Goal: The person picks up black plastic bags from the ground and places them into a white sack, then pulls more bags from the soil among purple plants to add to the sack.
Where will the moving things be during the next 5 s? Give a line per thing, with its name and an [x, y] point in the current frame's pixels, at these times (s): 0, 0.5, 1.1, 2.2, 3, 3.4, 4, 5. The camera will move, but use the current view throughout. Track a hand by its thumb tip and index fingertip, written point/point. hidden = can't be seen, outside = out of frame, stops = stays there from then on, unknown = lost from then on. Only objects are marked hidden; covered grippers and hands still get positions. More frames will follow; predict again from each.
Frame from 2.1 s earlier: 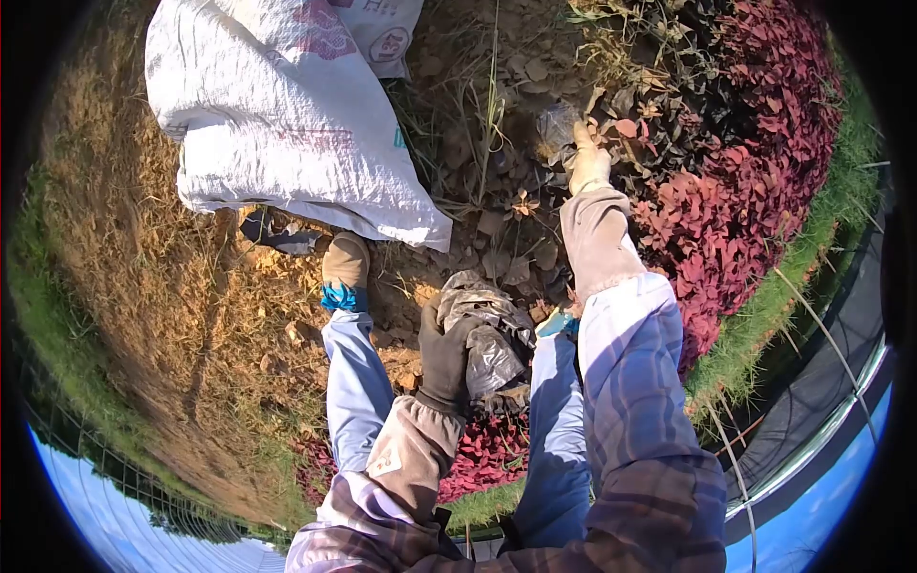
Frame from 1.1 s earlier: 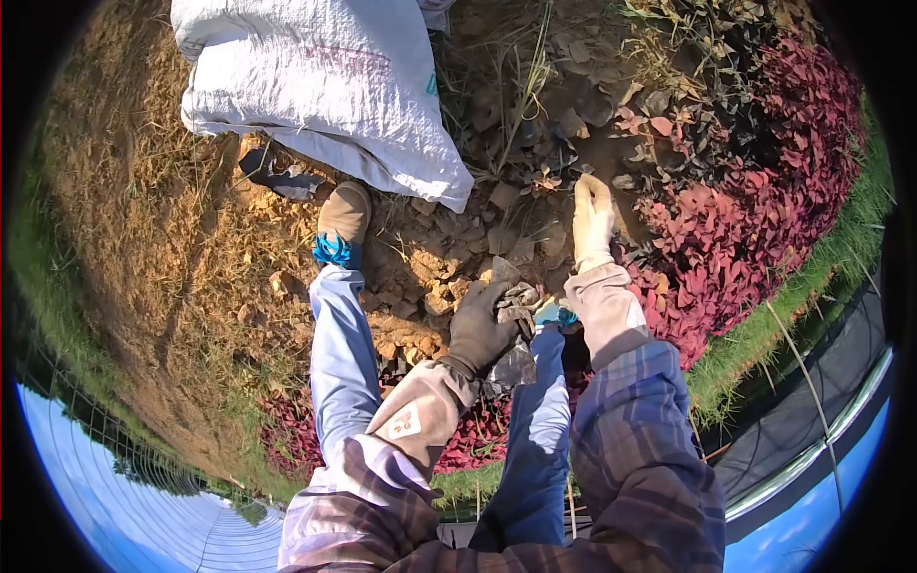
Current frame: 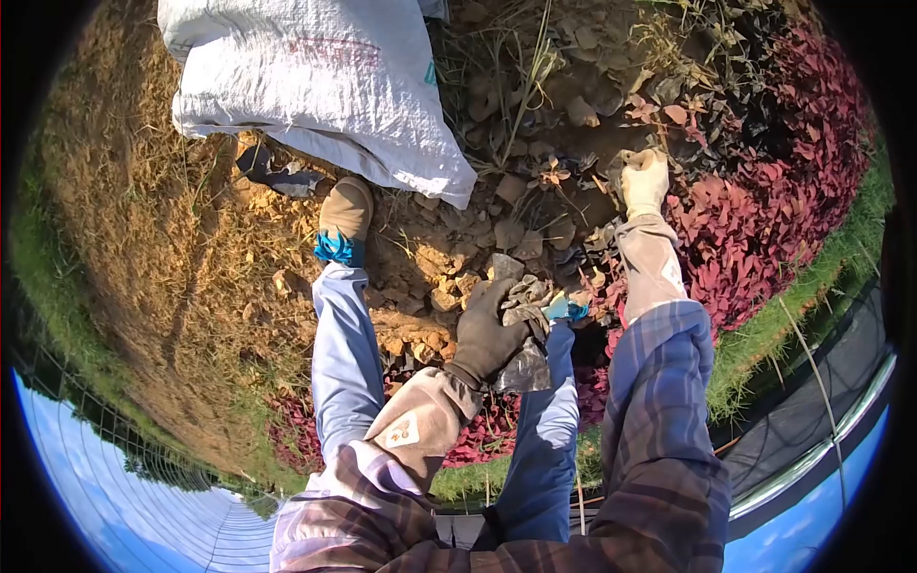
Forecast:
dusty black plastic bag: [618, 172] [558, 169] [528, 216] [550, 242] hidden hidden hidden hidden
dusty black plastic bag: hidden hidden hidden hidden [523, 176] [523, 184] [520, 211] [497, 199]
right hand: [626, 163]/[632, 161] [556, 176]/[568, 172] [543, 204]/[544, 207] [561, 208]/[567, 211] [518, 159]/[540, 153] [514, 190]/[524, 174] [533, 190]/[535, 187] [502, 180]/[513, 167]

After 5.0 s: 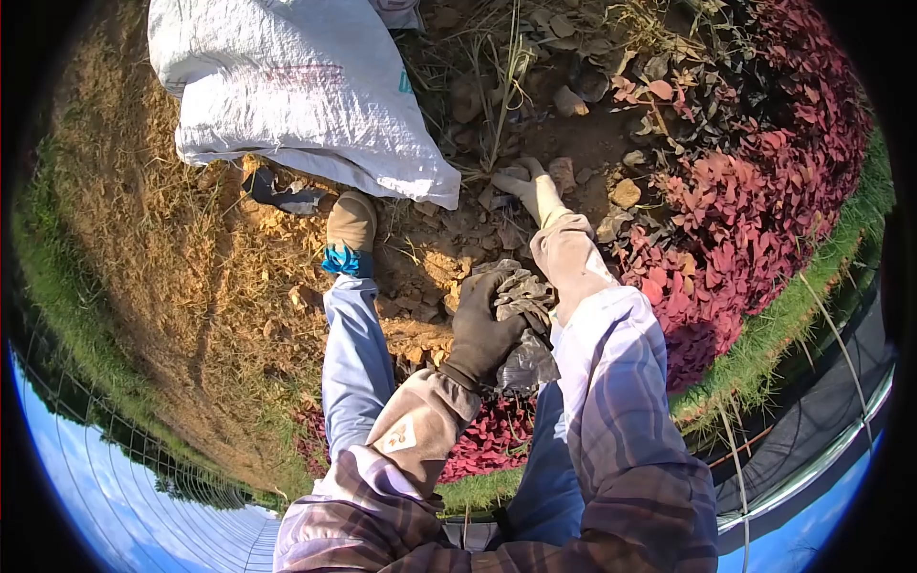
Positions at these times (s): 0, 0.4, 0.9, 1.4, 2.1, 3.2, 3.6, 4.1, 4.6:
bundle of crumpled black plastic bags: [524, 322] [524, 321] [523, 319] [524, 316] [523, 301] [506, 299] [499, 298] [512, 306] [540, 322]
dusty black plastic bag: [497, 199] [503, 197] [510, 203] [528, 203] [416, 253] stops
dusty black plastic bag: hidden hidden hidden hidden hidden hidden [555, 51] [587, 169] [542, 243]
long green weed stalk: [510, 74] [510, 74] [510, 74] [510, 74] [510, 74] [510, 74] [532, 61] [573, 112] [572, 167]
right hand: [496, 179]/[508, 165] [503, 175]/[511, 166] [512, 177]/[511, 174] [533, 176]/[535, 174] [567, 80]/[592, 69] [567, 40]/[570, 30] [542, 67]/[545, 45] [602, 132]/[597, 124] [557, 251]/[552, 235]

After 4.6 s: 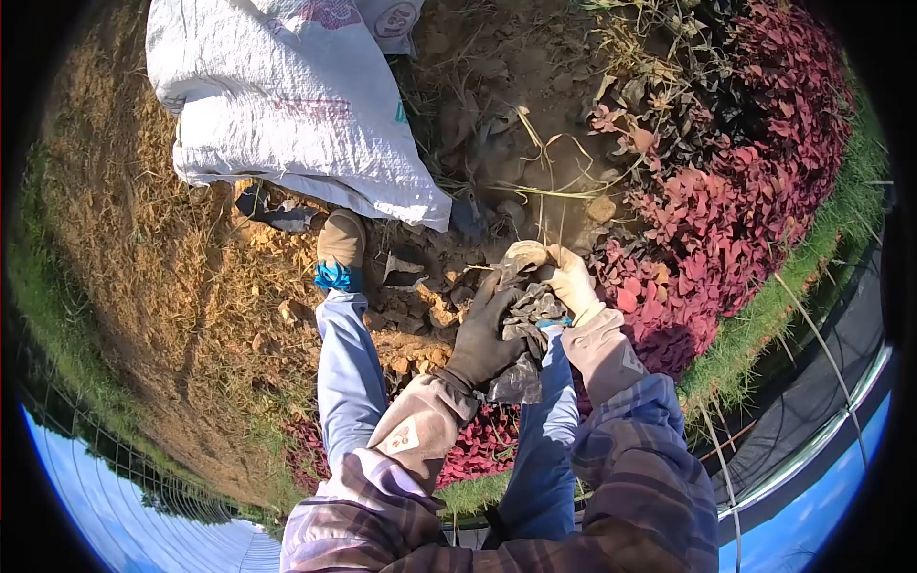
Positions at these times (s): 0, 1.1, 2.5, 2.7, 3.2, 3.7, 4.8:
bundle of crumpled black plastic bags: [524, 332] [501, 333] [503, 337] [506, 340] [503, 339] [503, 340] [500, 333]
dusty black plastic bag: [524, 259] [471, 272] [475, 271] [478, 275] [476, 275] [477, 273] [470, 268]
dusty black plastic bag: hidden hidden [535, 151] [545, 131] [509, 135] [559, 114] [534, 138]
long green weed stalk: [552, 189] [539, 145] [527, 185] [527, 170] [515, 188] [529, 159] [521, 191]
left hand: [521, 340]/[514, 288] [486, 322]/[477, 296] [492, 323]/[478, 295] [494, 327]/[481, 298] [493, 329]/[480, 298] [491, 328]/[478, 298] [489, 321]/[475, 292]
right hand: [537, 267]/[533, 252] [562, 139]/[568, 129] [537, 137]/[544, 141] [550, 130]/[558, 130] [524, 126]/[525, 114] [589, 118]/[600, 114] [546, 146]/[551, 126]

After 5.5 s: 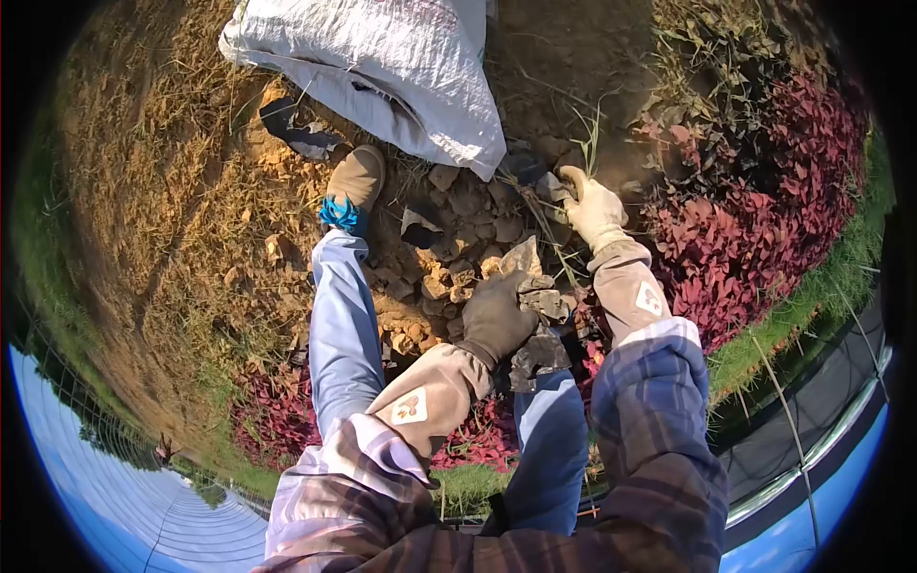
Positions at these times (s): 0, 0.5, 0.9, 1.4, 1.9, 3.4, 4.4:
white woven sack: [380, 60] [380, 60] [380, 60] [380, 60] [380, 60] outside hidden
bundle of crumpled black plastic bags: [542, 321] [527, 324] [494, 326] [472, 304] [446, 262] [324, 171] hidden
dusty black plastic bag: [420, 226] [420, 226] [420, 226] [420, 226] [445, 234] hidden hidden
dusty black plastic bag: [521, 258] [507, 268] [478, 274] hidden hidden hidden hidden
dusty black plastic bag: [553, 189] [547, 186] [541, 167] [563, 202] [583, 218] hidden hidden
long green weed stalk: [545, 208] [548, 204] [536, 207] [546, 198] [555, 186] [399, 141] outside
left hand: [528, 308]/[520, 275] [517, 318]/[507, 281] [490, 322]/[478, 289] [459, 294]/[452, 269] [452, 245]/[433, 221] [299, 142]/[305, 147] unknown
right hand: [568, 198]/[566, 173] [560, 193]/[556, 178] [549, 177]/[551, 164] [575, 195]/[591, 176] [592, 223]/[595, 214] [463, 23]/[468, 9] unknown

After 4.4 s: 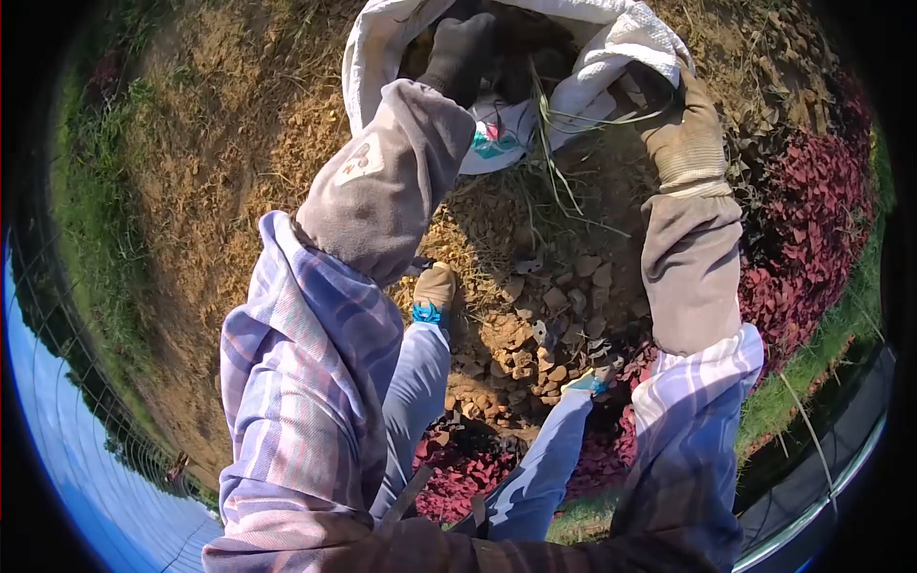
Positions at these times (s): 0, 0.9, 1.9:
white woven sack: [509, 72] [478, 172] [478, 172]
long green weed stalk: [552, 150] [523, 160] hidden
torn black plastic bag: [418, 265] [418, 265] [444, 306]
dusty black plastic bag: [529, 265] [529, 265] [584, 314]
left hand: [547, 33]/[543, 27] [395, 296]/[395, 290] [458, 320]/[453, 307]
right hand: [686, 64]/[663, 46] [569, 262]/[568, 250] [594, 323]/[597, 321]

